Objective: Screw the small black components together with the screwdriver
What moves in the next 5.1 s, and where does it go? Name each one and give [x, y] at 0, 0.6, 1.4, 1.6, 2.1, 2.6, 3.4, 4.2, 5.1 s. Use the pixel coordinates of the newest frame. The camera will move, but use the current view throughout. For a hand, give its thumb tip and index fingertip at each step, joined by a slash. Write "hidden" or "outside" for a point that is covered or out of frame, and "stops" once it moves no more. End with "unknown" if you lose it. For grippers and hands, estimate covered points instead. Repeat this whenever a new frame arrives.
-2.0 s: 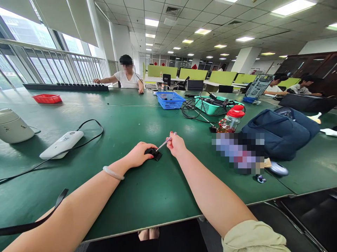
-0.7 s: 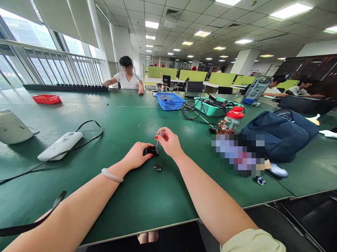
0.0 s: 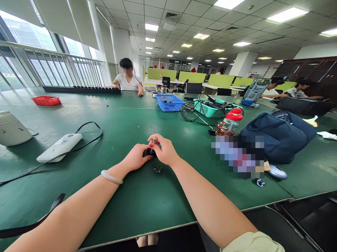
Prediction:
small silver screwdriver: [154, 143] [158, 140] [163, 138] [162, 138] [162, 141] [158, 141] [156, 143] [156, 142] [167, 134]
left hand: [152, 156]/[153, 153] [152, 156]/[154, 150] [151, 156]/[155, 149] [151, 156]/[155, 149] [151, 156]/[155, 149] [151, 156]/[154, 149] [152, 157]/[155, 150] [152, 156]/[154, 151] [141, 147]/[147, 140]
right hand: [151, 143]/[148, 143] [155, 137]/[155, 137] [161, 132]/[164, 133] [161, 133]/[163, 133] [158, 133]/[164, 134] [152, 137]/[157, 139] [153, 139]/[156, 139] [152, 139]/[153, 136] [165, 132]/[166, 130]

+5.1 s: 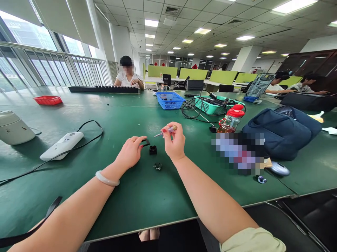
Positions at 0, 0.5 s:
left hand: [140, 145]/[146, 138] [159, 160]/[158, 146]

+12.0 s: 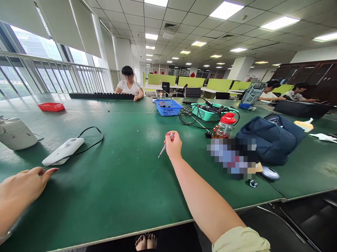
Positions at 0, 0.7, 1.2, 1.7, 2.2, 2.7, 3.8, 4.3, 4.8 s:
small silver screwdriver: [165, 146] [165, 146] [164, 145] [165, 144] [156, 147] stops
black plastic component housing: hidden hidden [120, 162] [147, 161] stops
right hand: [167, 134]/[167, 135] [168, 134]/[167, 135] [168, 133]/[167, 134] [168, 130]/[170, 133] [155, 135]/[157, 141] [154, 136]/[157, 140] [157, 134]/[159, 139] [157, 133]/[159, 138] [160, 133]/[161, 138]

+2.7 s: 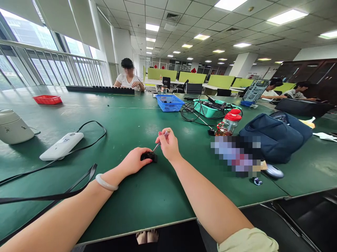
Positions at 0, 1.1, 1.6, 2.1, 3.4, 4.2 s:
right hand: [159, 131]/[162, 136] [162, 129]/[163, 135] [162, 129]/[163, 134] [165, 128]/[165, 133] [169, 132]/[168, 136] [158, 132]/[158, 137]

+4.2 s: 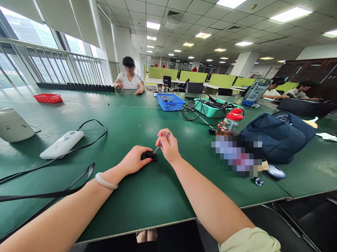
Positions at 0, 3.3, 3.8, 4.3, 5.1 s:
right hand: [159, 131]/[159, 136] [151, 137]/[151, 143] [153, 135]/[153, 140] [157, 130]/[158, 143] [148, 140]/[157, 152]

